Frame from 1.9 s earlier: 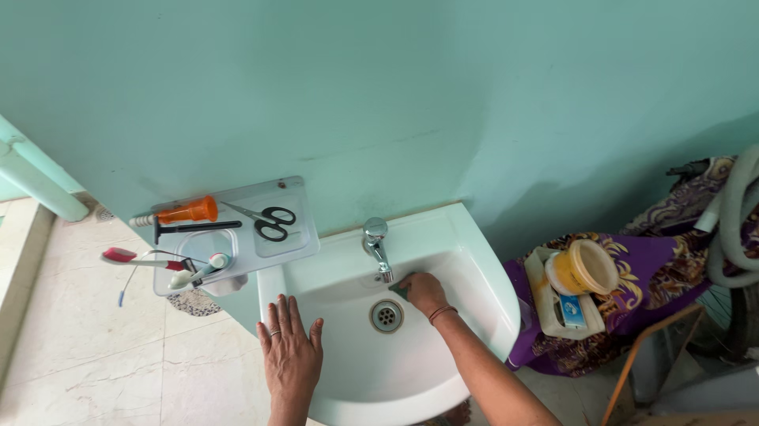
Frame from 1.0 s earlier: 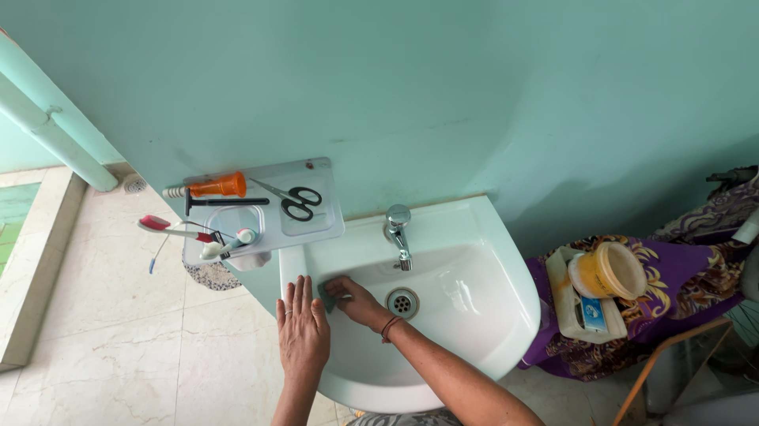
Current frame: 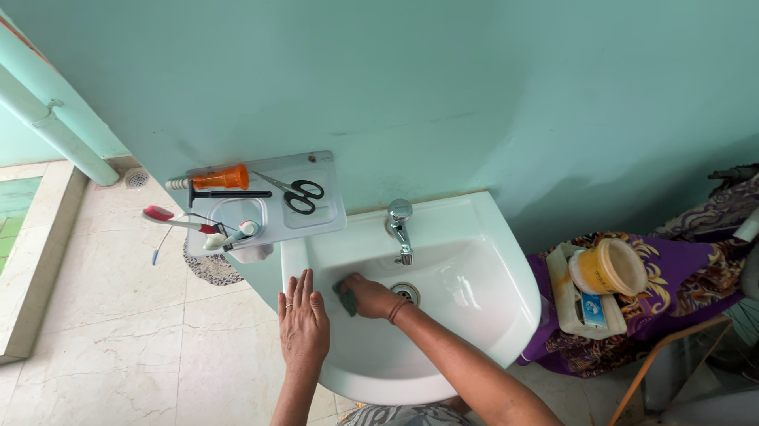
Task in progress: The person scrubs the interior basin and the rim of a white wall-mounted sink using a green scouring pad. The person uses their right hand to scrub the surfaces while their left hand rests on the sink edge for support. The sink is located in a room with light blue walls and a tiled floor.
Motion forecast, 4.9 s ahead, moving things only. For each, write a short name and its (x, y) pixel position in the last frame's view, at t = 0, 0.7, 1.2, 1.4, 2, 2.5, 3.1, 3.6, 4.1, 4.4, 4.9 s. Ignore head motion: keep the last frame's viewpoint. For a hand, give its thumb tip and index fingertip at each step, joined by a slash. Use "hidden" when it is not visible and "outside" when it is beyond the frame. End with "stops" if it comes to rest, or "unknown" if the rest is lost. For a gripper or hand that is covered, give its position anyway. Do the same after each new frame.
green scouring pad: (346, 297) (380, 332) (380, 311) (405, 333) (371, 339) (461, 316) (365, 352) (482, 288) (420, 318) (479, 264) (418, 289)
left hand: (317, 292)/(307, 270) (334, 296)/(311, 274) (338, 298)/(312, 276) (339, 300)/(313, 279) (341, 299)/(313, 277) (341, 300)/(314, 279) stops
right hand: (358, 302)/(343, 289) (394, 340)/(378, 328) (406, 328)/(377, 315) (434, 346)/(404, 340) (387, 361)/(365, 339) (467, 325)/(469, 322) (385, 368)/(366, 358) (486, 321)/(491, 311) (433, 338)/(428, 328) (480, 291)/(483, 276) (431, 315)/(425, 296)

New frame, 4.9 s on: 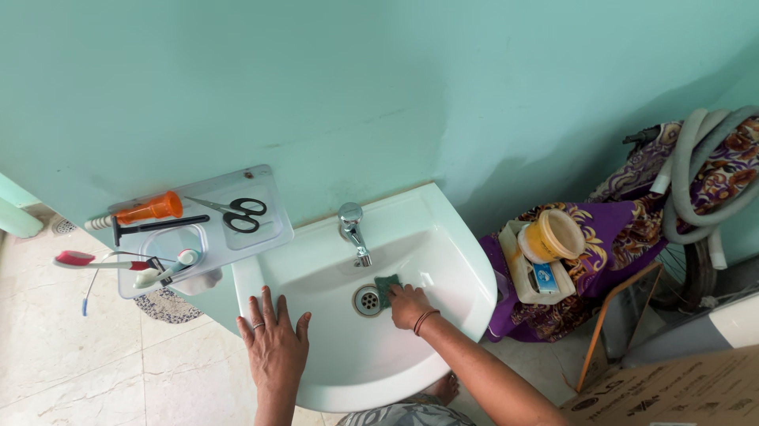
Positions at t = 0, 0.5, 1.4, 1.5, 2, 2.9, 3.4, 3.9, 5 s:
green scouring pad: (387, 289) (432, 242) (378, 272) (382, 264) (378, 249) (391, 267) (423, 242) (383, 277) (423, 247)
right hand: (402, 312)/(394, 294) (436, 263)/(435, 244) (390, 291)/(380, 273) (396, 289)/(381, 265) (403, 284)/(380, 258) (404, 292)/(395, 267) (407, 276)/(423, 245) (400, 296)/(389, 277) (411, 273)/(427, 247)

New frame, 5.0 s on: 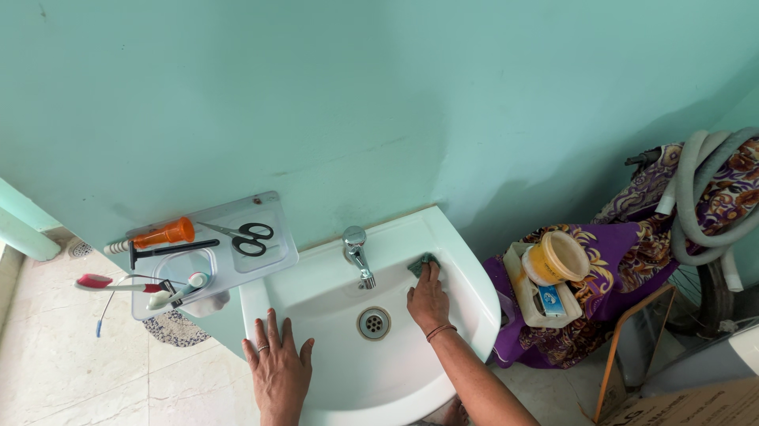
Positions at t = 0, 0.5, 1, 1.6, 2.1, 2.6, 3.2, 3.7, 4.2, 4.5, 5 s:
green scouring pad: (422, 265) (424, 259) (425, 251) (420, 236) (412, 224) (391, 231) (369, 240) (374, 256) (415, 242) (384, 259) (374, 257)
right hand: (411, 291)/(427, 265) (410, 279)/(430, 258) (412, 276)/(430, 248) (410, 253)/(424, 234) (405, 240)/(416, 222) (385, 247)/(391, 229) (375, 254)/(363, 246) (377, 267)/(368, 261) (415, 247)/(414, 238) (388, 267)/(379, 260) (373, 273)/(366, 266)

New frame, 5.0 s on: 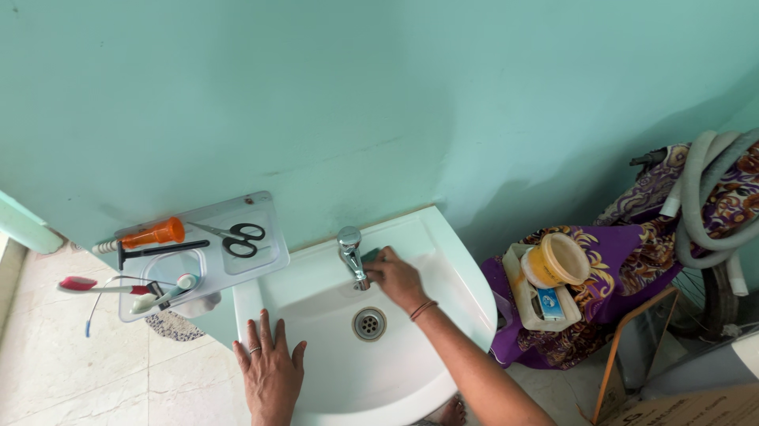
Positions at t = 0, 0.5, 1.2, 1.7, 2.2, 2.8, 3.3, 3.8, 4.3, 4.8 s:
green scouring pad: (371, 259) (408, 241) (400, 228) (421, 218) (446, 250) (486, 318) (475, 339) (400, 408) (290, 413) (275, 365)
left hand: (303, 343)/(277, 322) (302, 341)/(276, 321) (301, 341)/(276, 321) (301, 342)/(277, 321) (300, 341)/(276, 321) (304, 340)/(281, 318) (303, 340)/(279, 319) (302, 341)/(278, 320) (253, 334)/(267, 313) (250, 348)/(240, 324)
right hand: (369, 275)/(363, 269) (411, 247)/(403, 238) (405, 234)/(395, 222) (424, 223)/(424, 213) (451, 258)/(448, 252) (490, 329)/(487, 319) (485, 350)/(483, 347) (401, 418)/(402, 408) outside/(289, 416) (255, 359)/(261, 354)

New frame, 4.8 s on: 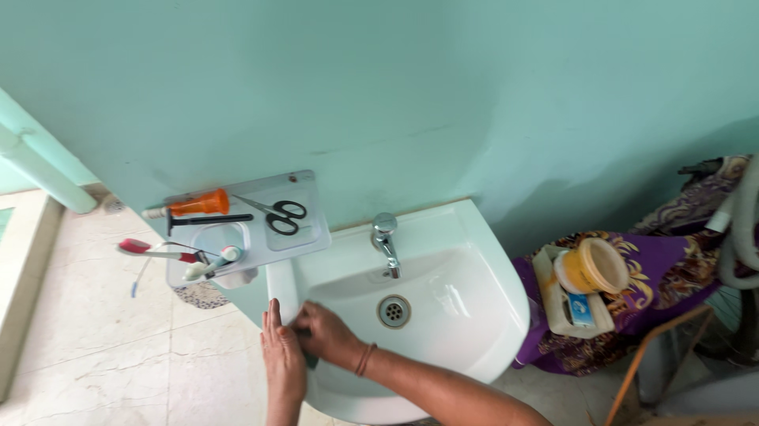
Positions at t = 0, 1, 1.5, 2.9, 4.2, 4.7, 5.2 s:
green scouring pad: (305, 346) (301, 271) (352, 249) (429, 237) (459, 211) (468, 234) (511, 302)
left hand: (283, 327)/(273, 302) (321, 326)/(291, 305) (325, 327)/(298, 305) (325, 330)/(298, 308) (326, 327)/(299, 305) stops
right hand: (287, 338)/(292, 334) (304, 268)/(303, 260) (365, 266)/(359, 257) (450, 262)/(433, 237) (461, 227)/(463, 207) (489, 250)/(465, 240) (514, 329)/(509, 307)

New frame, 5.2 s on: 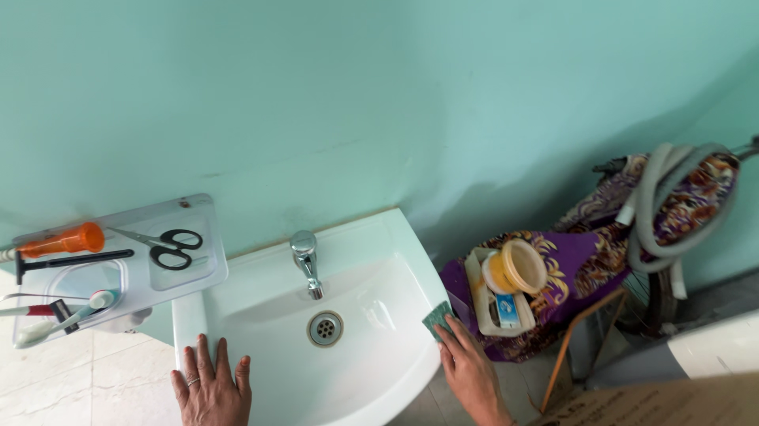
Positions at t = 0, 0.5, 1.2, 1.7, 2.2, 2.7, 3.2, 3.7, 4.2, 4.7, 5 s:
green scouring pad: (439, 319) (411, 241) (416, 279) (425, 315) (395, 273) (364, 301) (346, 310) (370, 355) (378, 327) (395, 341) (425, 360)
left hand: (244, 359)/(219, 339) (252, 361)/(224, 342) (260, 362)/(232, 343) (258, 363)/(232, 343) (252, 361)/(227, 344) stops
right hand: (441, 347)/(437, 325) (419, 253)/(410, 242) (429, 286)/(418, 290) (424, 336)/(418, 328) (405, 296)/(396, 276) (377, 313)/(359, 302) (370, 316)/(343, 315) (389, 354)/(366, 366) (395, 316)/(380, 327) (403, 334)/(397, 343) (420, 351)/(418, 350)

